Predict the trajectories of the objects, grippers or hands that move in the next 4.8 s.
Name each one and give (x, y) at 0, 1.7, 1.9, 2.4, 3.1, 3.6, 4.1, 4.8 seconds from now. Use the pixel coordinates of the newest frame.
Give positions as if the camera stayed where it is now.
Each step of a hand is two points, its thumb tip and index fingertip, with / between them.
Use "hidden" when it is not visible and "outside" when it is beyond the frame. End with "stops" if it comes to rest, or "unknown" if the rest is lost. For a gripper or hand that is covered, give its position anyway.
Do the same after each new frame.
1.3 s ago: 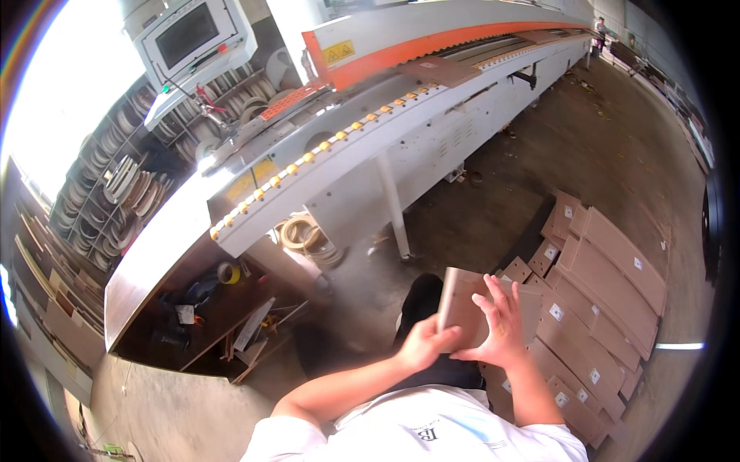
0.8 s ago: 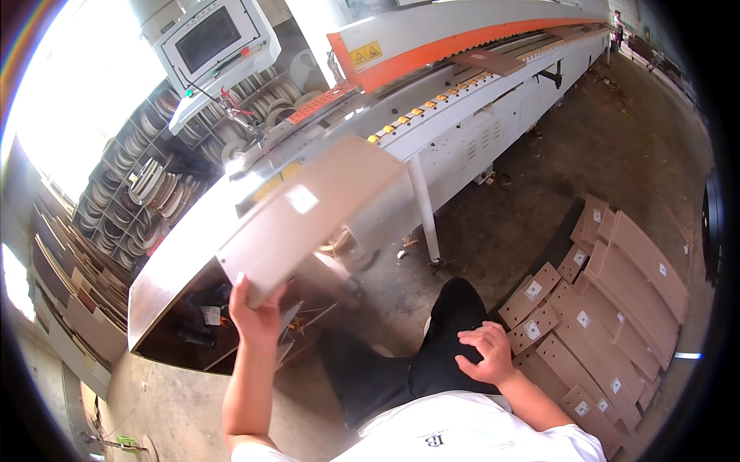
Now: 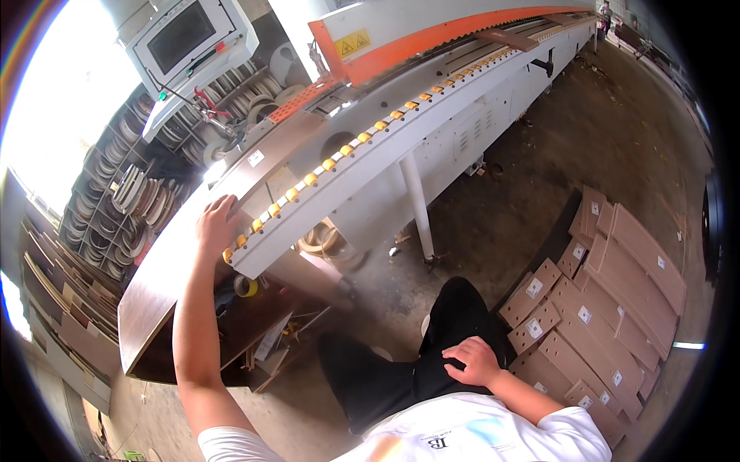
long grooved brown board: (650, 254) (650, 254) (650, 254) (652, 261) (632, 280) (605, 310) (596, 318) (522, 325)
wide brown panel with drilled holes: (630, 289) (630, 289) (630, 289) (636, 294) (626, 317) (603, 347) (609, 346) (609, 346)
long grooved brown board: hidden hidden hidden hidden (618, 353) (611, 382) (619, 384) (619, 384)
left hand: (237, 214)/(231, 196) (337, 158)/(340, 136) (338, 161)/(340, 137) (341, 166)/(343, 138) (342, 167)/(343, 137) (342, 166)/(343, 137) (345, 168)/(346, 140) (434, 327)/(440, 324)
right hand: (449, 366)/(449, 358) (500, 322)/(501, 320) (566, 304)/(562, 307) (607, 280)/(599, 289) (588, 348)/(581, 347) (543, 390)/(534, 398) (576, 339)/(568, 344) (553, 353)/(543, 345)

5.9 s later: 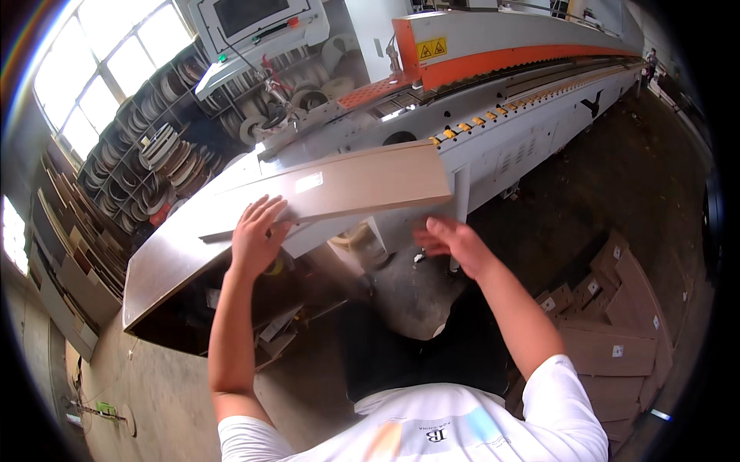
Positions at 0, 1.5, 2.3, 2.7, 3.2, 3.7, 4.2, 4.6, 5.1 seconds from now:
long grooved brown board: (330, 188) (410, 111) (489, 104) hidden hidden hidden hidden hidden hidden
long grooved brown board: (601, 350) (602, 351) (554, 347) (498, 338) (440, 285) (374, 225) (324, 172) (325, 140) (333, 135)
left hand: (287, 225)/(284, 204) (421, 182)/(428, 157) (489, 373)/(498, 361) (449, 333)/(457, 329) (330, 265)/(351, 257) (305, 266)/(312, 260) (284, 207)/(280, 190) (296, 174)/(291, 161) (309, 165)/(303, 154)
right hand: (436, 223)/(425, 223) (555, 376)/(569, 330) (481, 348)/(500, 297) (549, 347)/(572, 332) (563, 348)/(554, 340) (508, 250)/(486, 248) (451, 272)/(452, 258) (470, 313)/(479, 292) (459, 309)/(465, 291)

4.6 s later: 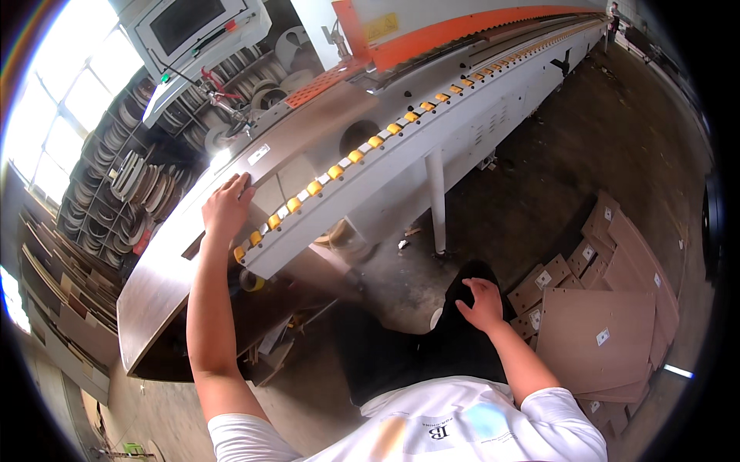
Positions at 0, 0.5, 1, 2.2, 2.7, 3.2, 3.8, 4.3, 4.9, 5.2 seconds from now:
wide brown panel with drilled holes: (598, 338) (598, 338) (598, 338) (590, 339) (596, 336) (587, 325) (526, 299) (404, 247) (282, 198) (277, 193)
left hand: (252, 190)/(245, 176) (264, 177)/(257, 166) (270, 178)/(262, 161) (437, 244)/(453, 223) (468, 359)/(476, 349) (517, 364)/(521, 358) (419, 372)/(429, 357) (284, 376)/(292, 346) (197, 337)/(214, 310) (291, 329)/(295, 308)
right hand: (461, 301)/(467, 279) (449, 299)/(453, 280) (456, 298)/(460, 284) (540, 393)/(526, 394) (549, 387)/(529, 380) (533, 371)/(515, 365) (579, 360)/(569, 344) (534, 283)/(508, 262) (370, 199)/(361, 205) (396, 270)/(391, 263)

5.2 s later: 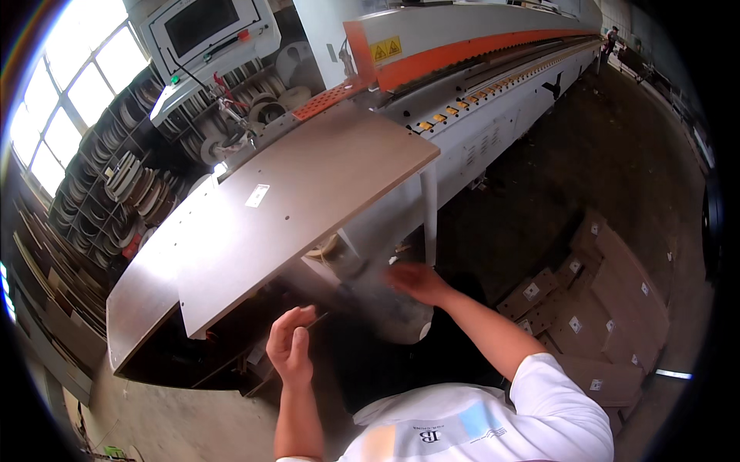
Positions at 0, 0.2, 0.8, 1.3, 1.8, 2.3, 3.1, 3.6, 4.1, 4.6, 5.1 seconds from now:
wide brown panel with drilled holes: (283, 199) (287, 201) (309, 179) (340, 163) (423, 156) (501, 94) stops
long grooved brown board: (590, 381) (590, 381) (590, 381) (590, 381) (590, 381) (579, 378) (556, 350) (493, 333) (426, 296) (355, 244) (294, 218)
left hand: (290, 329)/(294, 309) (283, 280)/(276, 265) (292, 243)/(283, 228) (321, 217)/(315, 201) (394, 211)/(403, 193) (458, 368)/(469, 360) (490, 391)/(493, 380) (455, 353)/(460, 346) (361, 319)/(371, 302) (293, 302)/(306, 292) (257, 262)/(245, 237)
right hand: (390, 279)/(384, 274) (432, 315)/(434, 308) (427, 324)/(428, 317) (422, 322)/(422, 316) (480, 334)/(482, 326) (525, 354)/(539, 354) (517, 292)/(521, 293) (537, 320)/(552, 304) (572, 345)/(564, 345) (545, 268)/(522, 263) (451, 287)/(446, 275)

